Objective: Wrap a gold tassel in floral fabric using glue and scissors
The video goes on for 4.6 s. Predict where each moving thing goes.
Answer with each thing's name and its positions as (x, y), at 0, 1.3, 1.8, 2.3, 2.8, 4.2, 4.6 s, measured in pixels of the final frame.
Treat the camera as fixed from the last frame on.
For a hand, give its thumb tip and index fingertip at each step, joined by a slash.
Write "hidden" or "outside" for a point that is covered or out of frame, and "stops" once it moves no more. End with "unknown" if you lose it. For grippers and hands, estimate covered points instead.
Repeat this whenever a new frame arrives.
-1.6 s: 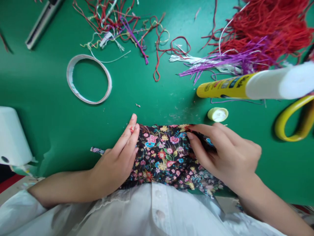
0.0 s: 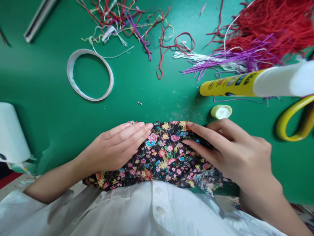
black floral fabric: (163, 153) (162, 158) (169, 162) (173, 162) (174, 161) (178, 163) (180, 163)
gold tassel: hidden hidden (241, 130) hidden hidden (243, 123) (244, 123)
left hand: (136, 147)/(151, 133) (137, 158)/(149, 136) (150, 153)/(161, 133) (146, 157)/(164, 137) (153, 156)/(159, 141) (166, 163)/(185, 134) (169, 170)/(190, 134)
right hand: (185, 134)/(189, 122) (187, 136)/(184, 120) (188, 137)/(184, 121) (208, 136)/(195, 128) (206, 130)/(196, 129) (204, 124)/(188, 119) (208, 123)/(192, 118)

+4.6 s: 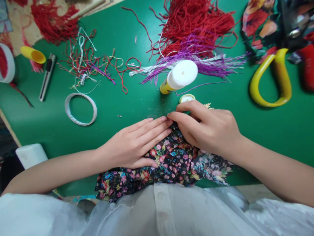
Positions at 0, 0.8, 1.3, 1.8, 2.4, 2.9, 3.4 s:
black floral fabric: (167, 158) (156, 161) (148, 164) (138, 178) (134, 173) (131, 169) (133, 172)
gold tassel: (208, 106) (198, 111) (196, 114) (177, 128) hidden hidden hidden
left hand: (161, 167)/(170, 129) (141, 145)/(147, 138) (131, 146)/(135, 135) (125, 154)/(130, 148) (112, 157)/(124, 150) (107, 145)/(119, 142) (119, 149)/(128, 146)
right hand: (178, 115)/(169, 115) (175, 140)/(164, 140) (161, 136)/(154, 130) (138, 145)/(138, 141) (145, 152)/(147, 148) (145, 139)/(149, 144) (141, 147)/(139, 146)

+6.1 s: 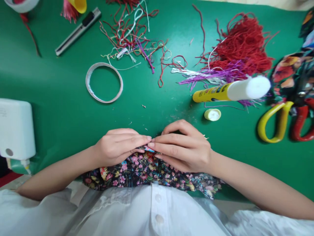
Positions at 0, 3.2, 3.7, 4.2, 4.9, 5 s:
black floral fabric: (150, 169) (159, 174) (159, 173) (153, 171) (153, 177) (154, 177)
left hand: (141, 147)/(153, 142) (150, 145)/(147, 131) (150, 144)/(149, 129) (145, 134)/(149, 128) (143, 136)/(145, 130) (142, 135)/(145, 129)

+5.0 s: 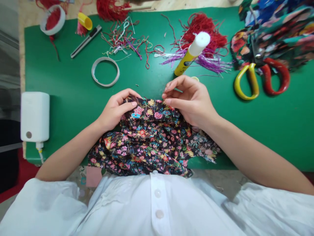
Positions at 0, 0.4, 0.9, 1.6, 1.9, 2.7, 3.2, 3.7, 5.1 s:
black floral fabric: (152, 138) (152, 136) (153, 135) (150, 139) (149, 143) (149, 150) (150, 150) (148, 142) (149, 152)
left hand: (138, 103)/(140, 100) (140, 102)/(141, 97) (140, 104)/(137, 104) (141, 113)/(127, 119) (139, 110)/(124, 121) (148, 121)/(132, 131) (149, 118)/(128, 127) (139, 108)/(124, 120) (149, 120)/(146, 120)
right hand: (163, 103)/(172, 91) (157, 109)/(161, 99) (167, 106)/(189, 110) (164, 113)/(186, 116) (160, 117)/(184, 118) (153, 132)/(172, 131) (150, 133)/(164, 134) (159, 114)/(180, 117) (154, 124)/(158, 126)

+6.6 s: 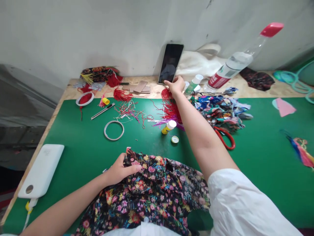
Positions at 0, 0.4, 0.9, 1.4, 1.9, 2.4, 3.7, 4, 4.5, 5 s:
black floral fabric: (147, 190) (147, 190) (146, 191) (146, 191) (147, 191) (147, 191) (144, 196) stops
left hand: (141, 166)/(134, 161) (141, 166)/(137, 163) (142, 168)/(138, 167) (142, 167)/(138, 169) (142, 166)/(138, 169) (142, 166)/(136, 170) (142, 166)/(140, 169) (140, 169)/(140, 167) (135, 161)/(136, 164) (136, 161)/(137, 166)
right hand: (164, 81)/(171, 80) (163, 80)/(172, 81) (164, 81)/(172, 81) (163, 80)/(171, 82) (163, 80)/(172, 82) (164, 81)/(172, 82) (173, 108)/(168, 109) (178, 137)/(176, 142) (149, 165)/(166, 169) (154, 164)/(170, 168)

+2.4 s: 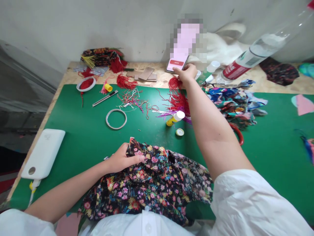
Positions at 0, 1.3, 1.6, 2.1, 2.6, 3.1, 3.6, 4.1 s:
black floral fabric: (149, 181) (146, 186) stops
left hand: (145, 157)/(138, 160) (145, 157)/(142, 159) (143, 159)/(143, 158) (138, 151)/(138, 154) (140, 151)/(140, 157) (142, 154)/(137, 159) (143, 157)/(137, 162) (140, 155)/(140, 158)
right hand: (172, 68)/(182, 70) (181, 99)/(175, 100) (190, 128)/(186, 134) (153, 156)/(170, 162) (158, 156)/(174, 160) (154, 165)/(170, 166) (153, 164)/(170, 166) (157, 161)/(173, 164)

